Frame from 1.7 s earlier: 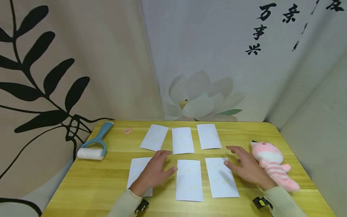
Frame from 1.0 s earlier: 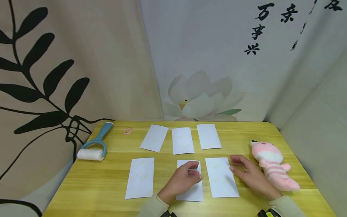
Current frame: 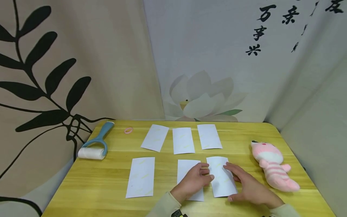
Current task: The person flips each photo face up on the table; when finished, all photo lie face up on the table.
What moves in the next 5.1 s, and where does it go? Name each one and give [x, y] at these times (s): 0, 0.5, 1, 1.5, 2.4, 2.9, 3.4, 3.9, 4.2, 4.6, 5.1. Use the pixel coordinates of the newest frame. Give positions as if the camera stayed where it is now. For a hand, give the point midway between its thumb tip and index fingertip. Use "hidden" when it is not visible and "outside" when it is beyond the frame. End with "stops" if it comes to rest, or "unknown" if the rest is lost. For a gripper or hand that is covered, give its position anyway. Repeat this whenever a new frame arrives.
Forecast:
family portrait photo: [222, 177] [222, 176] [221, 175] [220, 171] [216, 157] [214, 155] [208, 156] [205, 157] [204, 165] [203, 167] [203, 155]
left hand: [209, 171] [207, 170] [209, 170] [206, 167] [200, 158] [195, 153] [192, 153] [189, 151] [190, 154] [190, 154] [182, 153]
right hand: [222, 180] [222, 180] [222, 180] [224, 170] [224, 158] [222, 152] [216, 154] [216, 152] [212, 150] [210, 152] [215, 152]

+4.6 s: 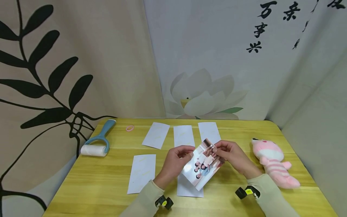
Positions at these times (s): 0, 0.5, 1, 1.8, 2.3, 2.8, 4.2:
family portrait photo: [203, 164] [204, 153] [202, 162] [204, 161] [209, 160] [219, 167] [222, 173]
left hand: [190, 151] [182, 151] [184, 150] [185, 150] [192, 157] [202, 162] [199, 170]
right hand: [210, 150] [216, 150] [211, 148] [209, 153] [216, 155] [224, 160] [225, 166]

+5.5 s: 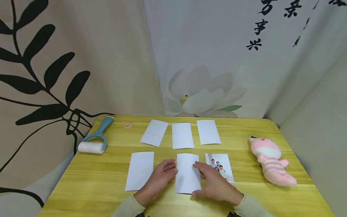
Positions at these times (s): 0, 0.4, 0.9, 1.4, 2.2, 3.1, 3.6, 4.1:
autumn dog photo: [188, 173] [188, 174] [189, 173] [186, 170] [186, 158] [185, 156] [184, 156] [185, 166]
left hand: [173, 165] [173, 166] [175, 167] [172, 164] [171, 159] [170, 156] [169, 154] [173, 157]
right hand: [189, 179] [190, 179] [190, 180] [192, 164] [195, 158] [195, 155] stops

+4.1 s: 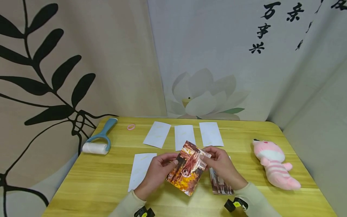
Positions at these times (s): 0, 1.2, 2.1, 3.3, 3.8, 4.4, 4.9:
autumn dog photo: [188, 168] [186, 163] [188, 168] [189, 173] stops
left hand: [176, 158] [167, 156] [175, 148] [176, 166] [176, 170] [170, 171] [143, 168]
right hand: [196, 155] [199, 155] [190, 158] [196, 166] [196, 168] [191, 165] [170, 161]

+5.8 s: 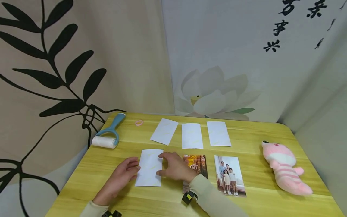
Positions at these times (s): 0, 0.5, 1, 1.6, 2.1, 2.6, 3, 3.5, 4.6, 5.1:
family portrait photo: [149, 168] [151, 167] [152, 166] [155, 163] [172, 159] [185, 156] [187, 150] [191, 152] [188, 163] [188, 160]
left hand: [136, 162] [138, 162] [137, 160] [142, 157] [158, 155] [171, 155] [172, 152] [173, 149] [176, 150] [175, 146]
right hand: [155, 165] [153, 170] [154, 169] [159, 158] [180, 152] [194, 156] [196, 152] [201, 148] [197, 147] [196, 150]

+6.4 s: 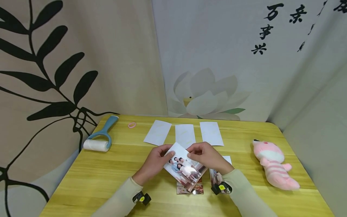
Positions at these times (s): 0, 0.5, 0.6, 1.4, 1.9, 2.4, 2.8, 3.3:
family portrait photo: [184, 167] [181, 157] [180, 154] [159, 163] [151, 169] [152, 174] stops
left hand: [173, 149] [166, 150] [165, 152] [145, 158] [138, 164] [141, 168] [141, 167] [146, 159]
right hand: [183, 154] [184, 149] [185, 149] [168, 157] [160, 161] [161, 167] [161, 167] [165, 162]

